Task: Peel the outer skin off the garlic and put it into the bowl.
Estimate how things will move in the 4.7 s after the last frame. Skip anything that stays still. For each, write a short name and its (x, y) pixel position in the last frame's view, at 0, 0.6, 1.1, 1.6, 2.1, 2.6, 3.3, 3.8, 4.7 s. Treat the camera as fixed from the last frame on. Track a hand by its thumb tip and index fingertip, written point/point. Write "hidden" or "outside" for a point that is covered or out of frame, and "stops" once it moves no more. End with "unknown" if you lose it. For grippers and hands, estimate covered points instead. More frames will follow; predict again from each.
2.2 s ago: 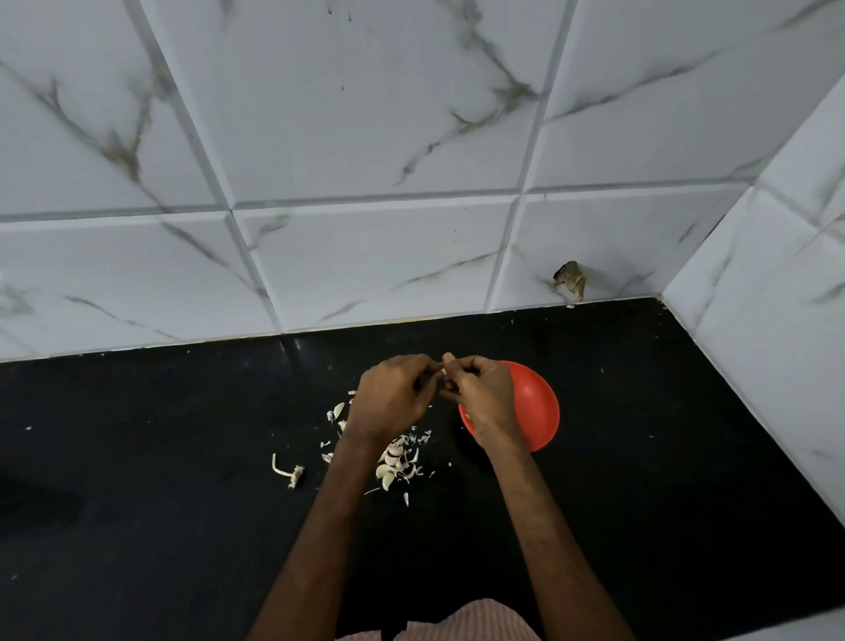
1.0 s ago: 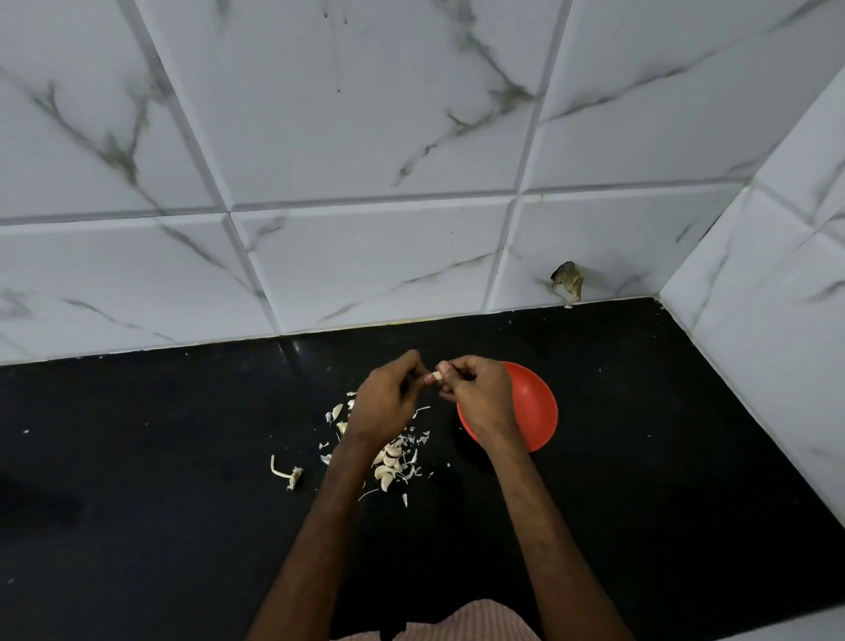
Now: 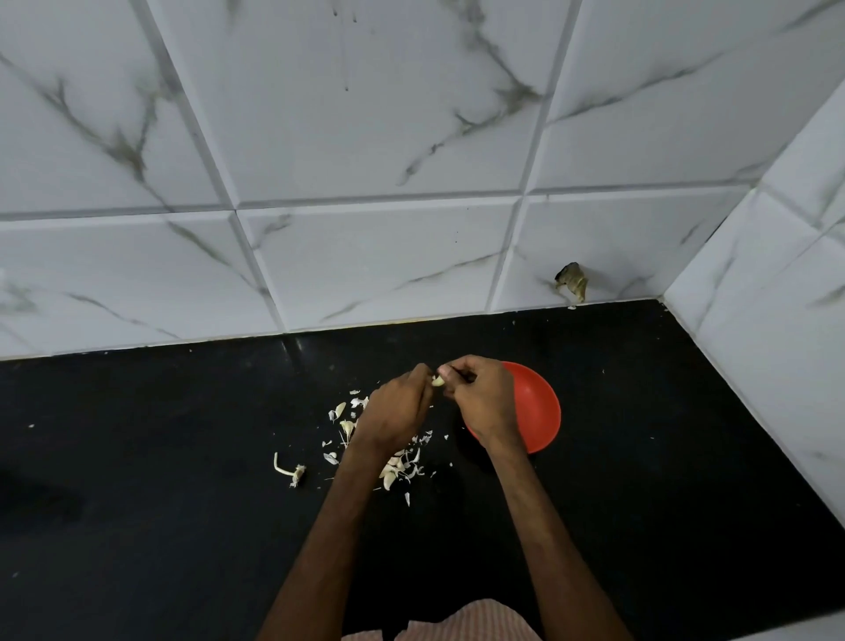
left hand: (431, 380)/(425, 387) (431, 381)/(425, 381) (433, 387)/(427, 382) (420, 383)/(423, 398) (408, 376)/(417, 390) (401, 380)/(411, 391) (380, 453)/(377, 438) (364, 453)/(364, 441) (405, 421)/(404, 450)
right hand: (442, 371)/(439, 371) (440, 370)/(437, 369) (439, 376)/(435, 376) (438, 380)/(431, 374) (433, 384)/(429, 370) (437, 390)/(435, 372) (466, 408)/(462, 401) (401, 466)/(402, 445) (405, 425)/(403, 424)

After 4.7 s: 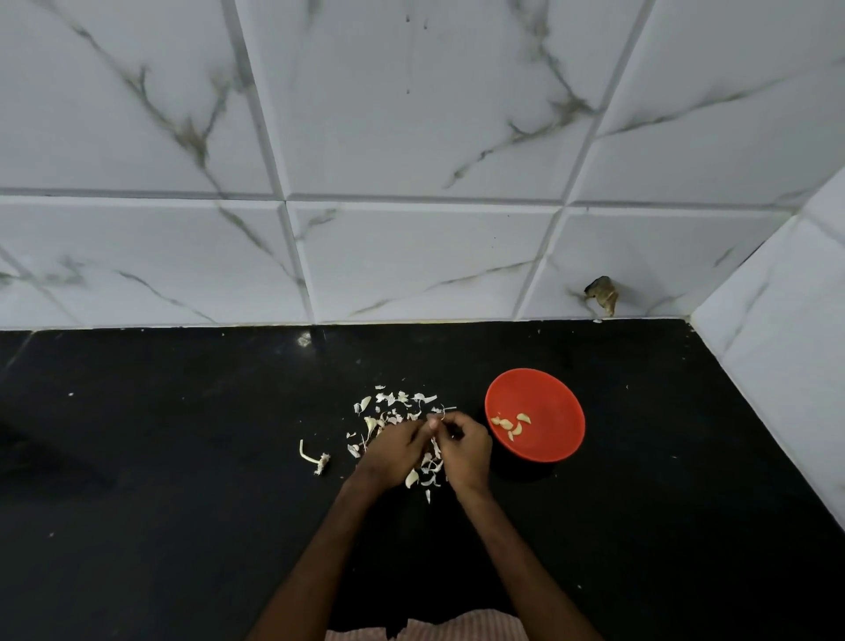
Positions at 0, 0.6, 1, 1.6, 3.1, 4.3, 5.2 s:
pale curved garlic clove: hidden hidden hidden hidden (429, 363) (424, 361) (421, 349)
left hand: (433, 419)/(430, 447) (434, 411)/(452, 429) (431, 393)/(456, 418) (433, 389)/(458, 418) (426, 366)/(428, 371) (425, 369)/(422, 375) (422, 360)/(424, 362)
right hand: (433, 423)/(430, 421) (442, 396)/(446, 421) (440, 394)/(433, 420) (441, 390)/(451, 411) (433, 356)/(441, 350) (428, 359)/(438, 345) (427, 350)/(437, 329)

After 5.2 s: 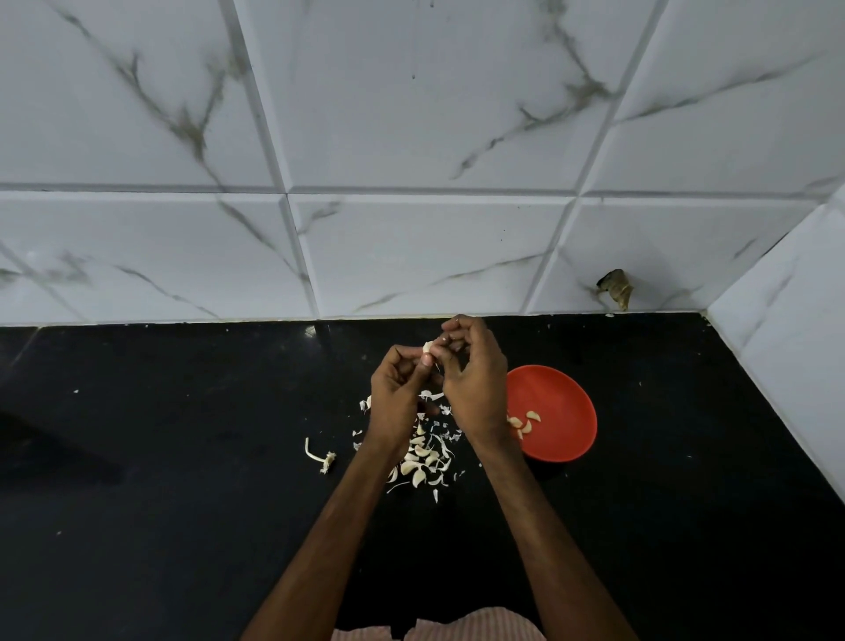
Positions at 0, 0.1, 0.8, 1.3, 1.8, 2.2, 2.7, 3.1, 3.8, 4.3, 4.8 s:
left hand: (429, 359)/(431, 361) (431, 358)/(433, 360) (412, 344)/(422, 350) (416, 349)/(423, 353) (420, 351)/(430, 357) (424, 356)/(432, 353) (422, 360)/(431, 362) (420, 358)/(427, 367) (419, 354)/(421, 383) (418, 353)/(422, 381) (418, 356)/(424, 377)
right hand: (435, 349)/(445, 328) (438, 351)/(444, 331) (455, 347)/(442, 344) (435, 347)/(430, 349) (431, 344)/(429, 350) (432, 346)/(428, 351) (432, 352)/(431, 360) (428, 348)/(425, 339) (428, 350)/(421, 352) (429, 347)/(426, 356) (430, 345)/(433, 352)

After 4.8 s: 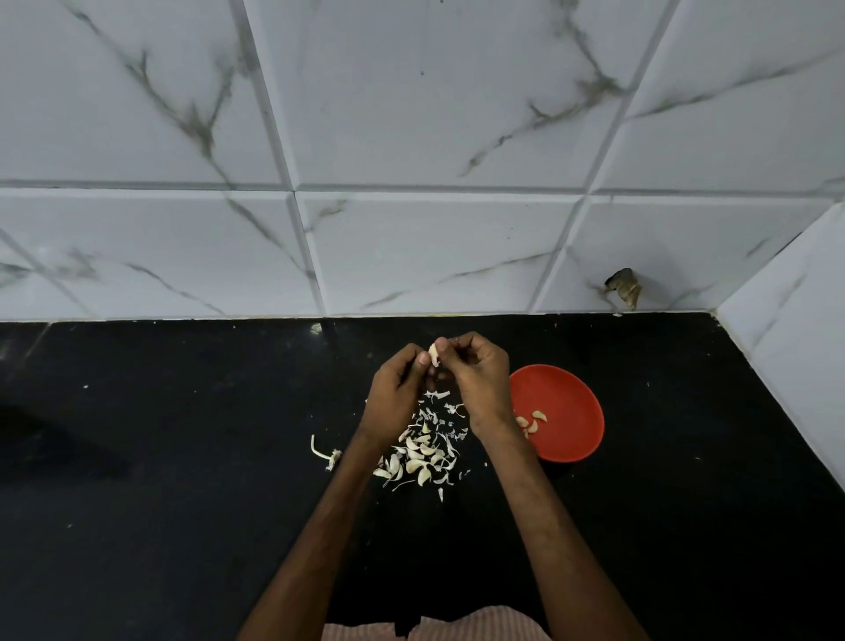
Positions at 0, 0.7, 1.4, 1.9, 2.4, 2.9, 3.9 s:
pale curved garlic clove: (433, 353) (429, 357) (424, 360) (421, 353) (420, 351) (421, 347) (408, 345)
left hand: (425, 355)/(430, 376) (419, 353)/(423, 377) (415, 350)/(420, 376) (421, 349)/(419, 357) (413, 343)/(413, 357) (413, 338)/(422, 354) (396, 331)/(410, 352)
right hand: (437, 344)/(440, 351) (431, 348)/(431, 348) (432, 356)/(431, 358) (426, 353)/(427, 359) (421, 350)/(421, 353) stops

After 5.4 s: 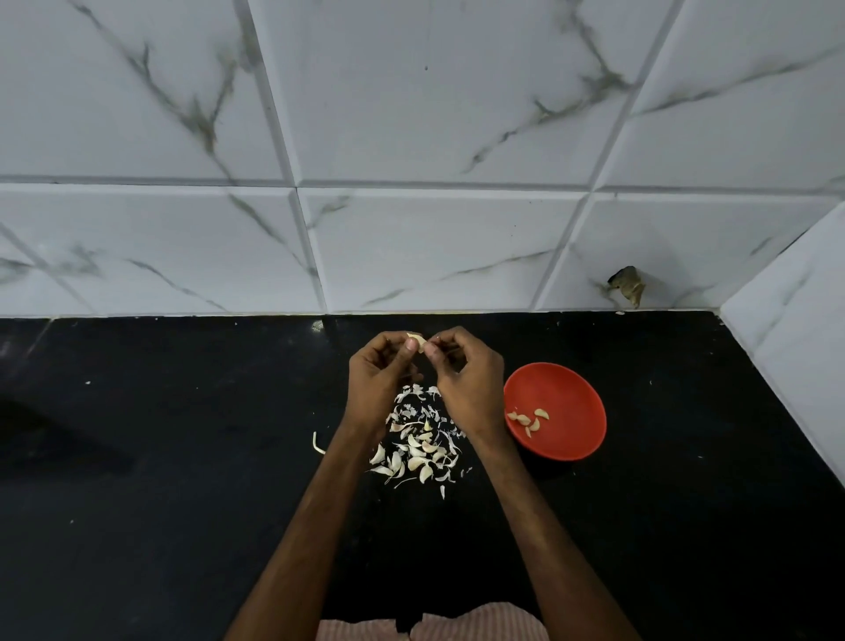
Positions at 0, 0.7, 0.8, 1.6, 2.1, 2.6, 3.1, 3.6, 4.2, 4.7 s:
left hand: (414, 346)/(417, 342) (409, 343)/(412, 347) (410, 342)/(411, 347) (418, 352)/(416, 356) (413, 347)/(412, 343) (423, 354)/(421, 347) (422, 359)/(420, 352) (417, 354)/(416, 346) (425, 358)/(420, 352) (422, 363)/(428, 363)
right hand: (426, 347)/(429, 345) (426, 354)/(421, 352) (426, 351)/(421, 352) (416, 353)/(430, 367) (427, 350)/(421, 357) (421, 352)/(429, 362) (427, 355)/(428, 368) (426, 359)/(431, 345) (435, 354)/(440, 354) (430, 360)/(437, 354)

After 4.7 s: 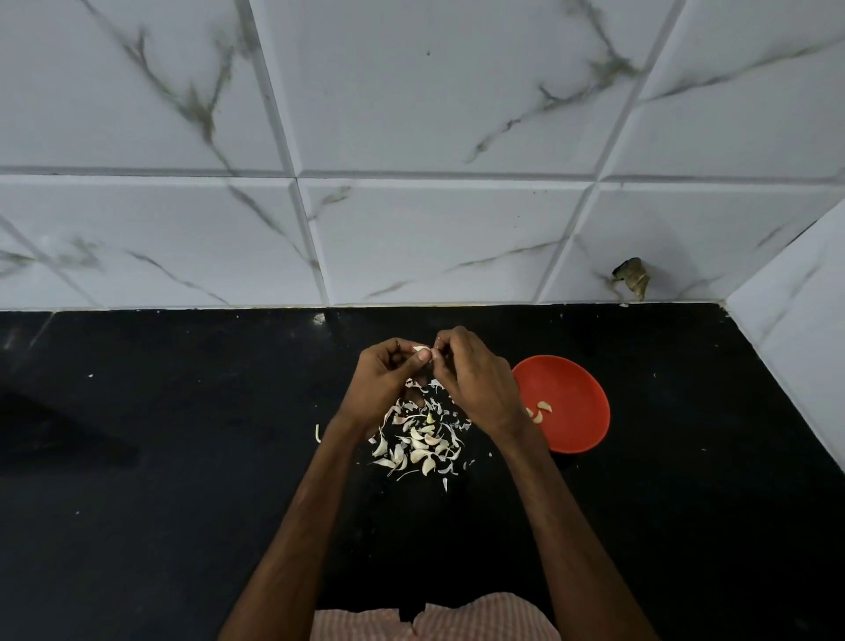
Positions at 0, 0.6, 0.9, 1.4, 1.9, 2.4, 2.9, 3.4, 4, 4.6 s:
left hand: (425, 356)/(430, 355) (419, 356)/(428, 345) (418, 350)/(420, 353) (427, 343)/(427, 353) (429, 345)/(433, 350) (418, 339)/(430, 346) (409, 335)/(432, 361) (423, 337)/(427, 367) (418, 335)/(403, 382) (414, 344)/(414, 384)
right hand: (433, 353)/(440, 346) (453, 350)/(445, 334) (428, 350)/(425, 350) (435, 341)/(429, 367) (439, 342)/(429, 363) (420, 357)/(425, 333) (419, 364)/(416, 339) (422, 350)/(430, 352) (417, 358)/(414, 361) (420, 358)/(422, 376)

